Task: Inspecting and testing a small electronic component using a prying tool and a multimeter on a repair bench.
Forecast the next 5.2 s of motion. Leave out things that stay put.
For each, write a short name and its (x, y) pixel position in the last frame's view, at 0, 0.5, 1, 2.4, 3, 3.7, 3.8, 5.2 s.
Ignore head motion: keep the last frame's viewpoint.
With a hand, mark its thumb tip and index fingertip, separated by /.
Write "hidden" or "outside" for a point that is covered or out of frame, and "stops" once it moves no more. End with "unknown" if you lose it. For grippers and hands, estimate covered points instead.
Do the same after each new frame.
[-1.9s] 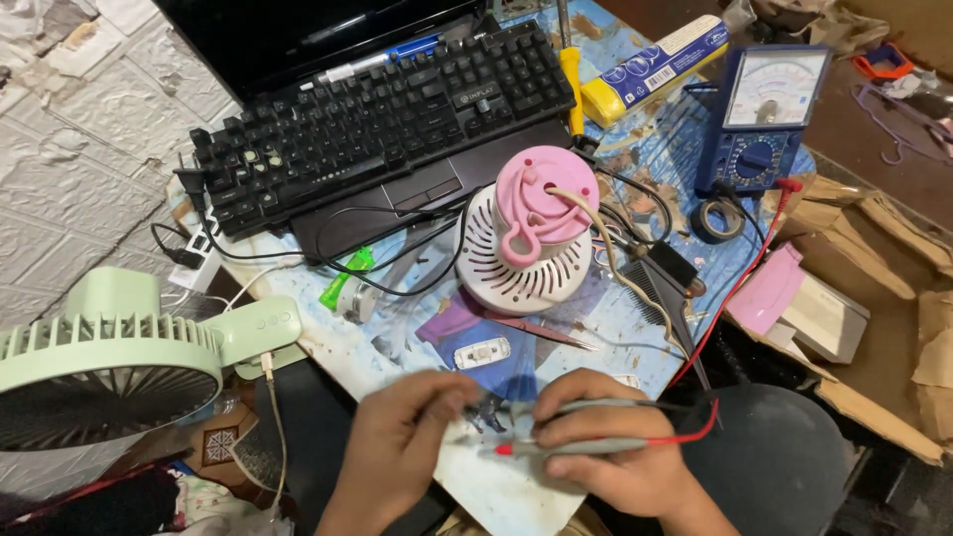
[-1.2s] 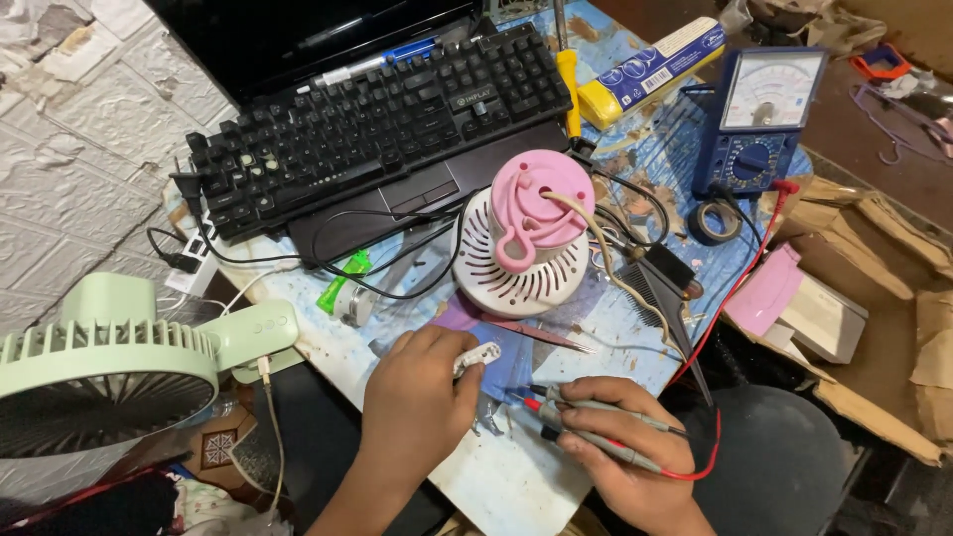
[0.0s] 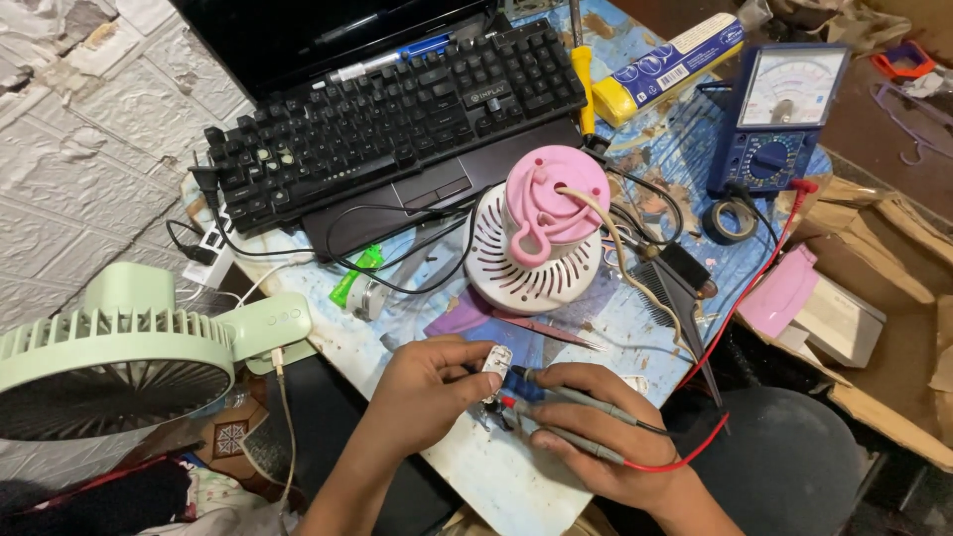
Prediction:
small white plastic switch component: (496, 366) (493, 363) (491, 361) (487, 356) (488, 355) (479, 355) (480, 355) (486, 359)
pair of red and black multimeter probes: (575, 424) (572, 419) (567, 415) (559, 418) (563, 420) (553, 429) (552, 430) (550, 436)
right hand: (539, 438)/(534, 412) (537, 429)/(527, 401) (529, 427)/(522, 400) (521, 423)/(520, 402) (525, 423)/(525, 402) (514, 431)/(515, 406) stops

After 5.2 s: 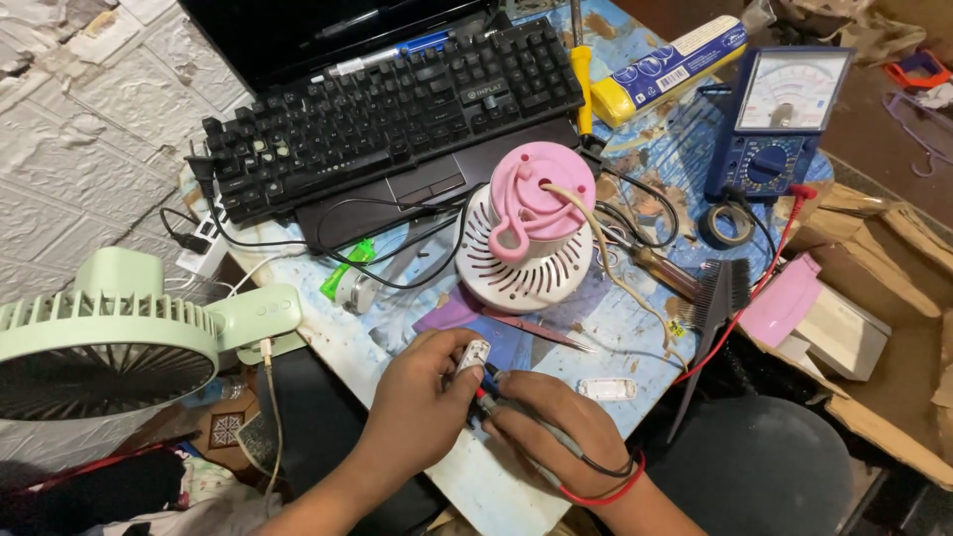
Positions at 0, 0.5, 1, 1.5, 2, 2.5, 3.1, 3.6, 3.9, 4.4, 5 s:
small white plastic switch component: (474, 357) (476, 359) (477, 359) (475, 354) (478, 350) (477, 354) (483, 349) (485, 351) (485, 351) (489, 346) (478, 346)
pair of red and black multimeter probes: (533, 438) (538, 436) (540, 437) (539, 437) (537, 432) (537, 440) (547, 438) (546, 436) (547, 436) (550, 435) (571, 423)
left hand: (477, 365)/(481, 340) (476, 370)/(487, 354) (475, 370)/(483, 346) (475, 367)/(480, 340) (479, 361)/(482, 331) (476, 366)/(484, 339) (485, 358)/(494, 337) (486, 359)/(497, 333) (489, 358)/(494, 324) (492, 357)/(497, 321) (479, 351)/(487, 324)
right hand: (497, 438)/(493, 407) (497, 429)/(497, 402) (499, 432)/(496, 401) (499, 430)/(495, 403) (496, 428)/(494, 396) (501, 435)/(495, 402) (505, 430)/(504, 397) (500, 430)/(503, 402) (500, 432)/(504, 402) (506, 426)/(508, 398) (523, 419)/(531, 391)

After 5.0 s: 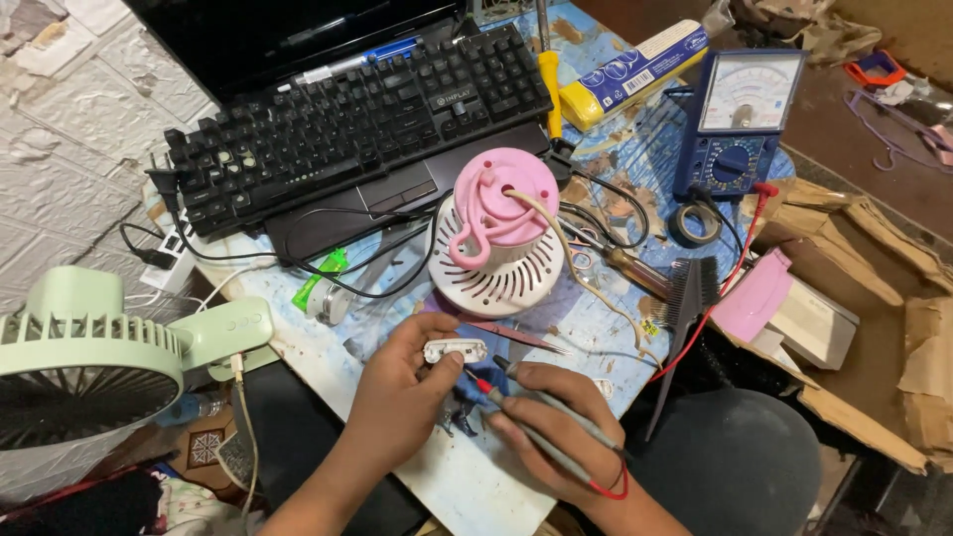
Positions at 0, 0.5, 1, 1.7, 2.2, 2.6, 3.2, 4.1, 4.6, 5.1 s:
small white plastic switch component: (454, 351) (455, 355) (447, 357) (456, 363) (447, 371) stops
pair of red and black multimeter probes: (545, 424) (550, 413) (556, 415) (543, 430) (519, 428) stops
left hand: (455, 356)/(463, 329) (459, 367)/(455, 323) (449, 363)/(459, 346) (460, 369)/(474, 338) (448, 377)/(465, 343) (450, 380)/(470, 348) (451, 382)/(467, 347) (454, 379)/(470, 349) (455, 376)/(469, 349) (455, 377)/(461, 365)
right hand: (498, 423)/(505, 394) (506, 412)/(508, 391) (524, 427)/(529, 400) (510, 441)/(514, 415) (476, 435)/(475, 412) (475, 437)/(474, 411) (467, 441)/(467, 414) (471, 446)/(469, 411) (471, 441)/(469, 413) (471, 436)/(467, 412)

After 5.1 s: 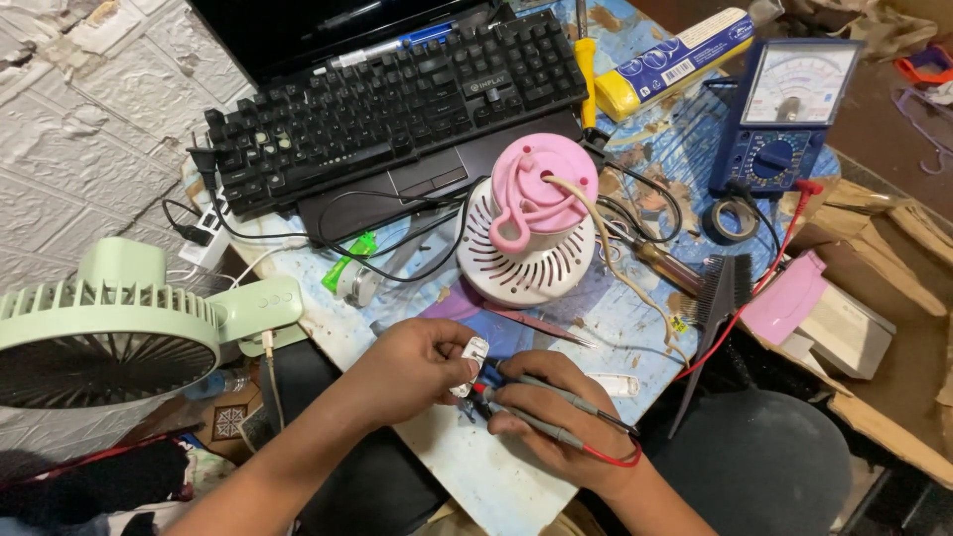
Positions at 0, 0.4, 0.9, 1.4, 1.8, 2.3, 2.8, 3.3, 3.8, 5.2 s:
small white plastic switch component: (471, 362) (474, 360) (472, 357) (482, 348) (484, 345) (480, 340) (464, 378) (474, 381) (481, 367) (494, 365)
pair of red and black multimeter probes: (543, 411) (543, 416) (545, 421) (545, 423) (551, 420) (577, 405) (607, 400) (593, 404) (636, 373) (619, 441)
left hand: (479, 364)/(484, 352) (479, 368)/(463, 378) (477, 368)/(491, 362) (482, 359)/(478, 364) (488, 354)/(502, 331) (486, 347)/(498, 312) (459, 379)/(482, 360) (464, 380)/(492, 364) (476, 367)/(501, 355) (488, 369)/(512, 354)
right hand: (497, 420)/(494, 397) (492, 423)/(491, 397) (497, 416)/(501, 390) (496, 421)/(500, 392) (502, 417)/(505, 389) (530, 409)/(530, 380) (587, 412)/(579, 387) (569, 416)/(558, 396) (642, 373)/(616, 359) (575, 462)/(571, 411)

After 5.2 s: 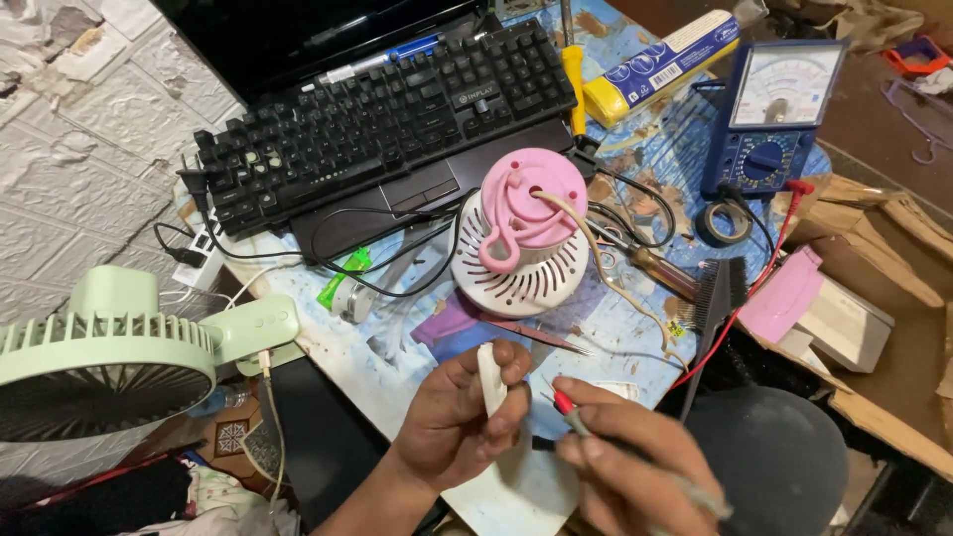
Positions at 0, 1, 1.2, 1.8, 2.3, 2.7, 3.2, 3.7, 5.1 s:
small white plastic switch component: (491, 378) (512, 382) (508, 385) (517, 380) (518, 385) (525, 384) (527, 397) (527, 390) (544, 407)
pair of red and black multimeter probes: (618, 454) (620, 409) (628, 425) (625, 466) (628, 460) (625, 471) (643, 438) (676, 397) (612, 429)
left hand: (485, 383)/(510, 366) (502, 381)/(526, 365) (500, 383)/(521, 369) (509, 384)/(532, 360) (510, 386)/(531, 371) (518, 384)/(539, 370) (516, 393)/(551, 384) (517, 386)/(554, 365) (524, 423)/(538, 387)
right hand: (575, 476)/(569, 425) (597, 399)/(597, 391) (591, 423)/(601, 404) (569, 475)/(569, 434) (573, 448)/(589, 429) (556, 473)/(566, 451) (592, 436)/(613, 420) (631, 391)/(652, 384) (557, 408)/(549, 396)

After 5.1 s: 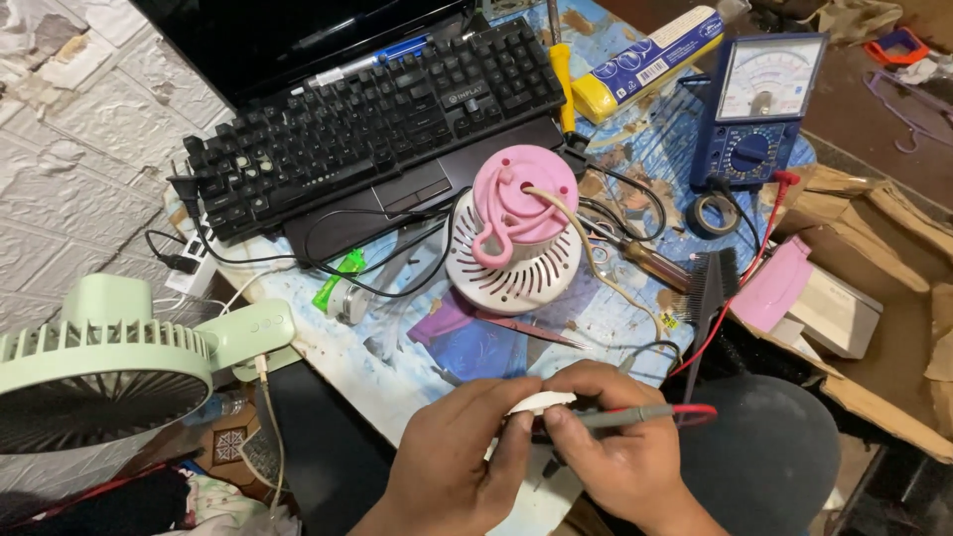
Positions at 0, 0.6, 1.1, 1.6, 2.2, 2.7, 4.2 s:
small white plastic switch component: (541, 402) (526, 399) (479, 370) (496, 428) (506, 423) (512, 427) (518, 410)
pair of red and black multimeter probes: (608, 421) (605, 415) (646, 385) (610, 414) (622, 429) (630, 433) (636, 456)
left hand: (521, 418)/(534, 382) (529, 407)/(529, 379) (473, 375)/(489, 354) (478, 413)/(492, 417) (490, 412)/(505, 415) (491, 415)/(508, 416) (503, 409)/(536, 383)
right hand: (553, 403)/(545, 391) (549, 402)/(541, 388) (611, 369)/(599, 348) (573, 417)/(574, 404) (561, 432)/(577, 424) (594, 439)/(602, 409) (589, 437)/(591, 412)

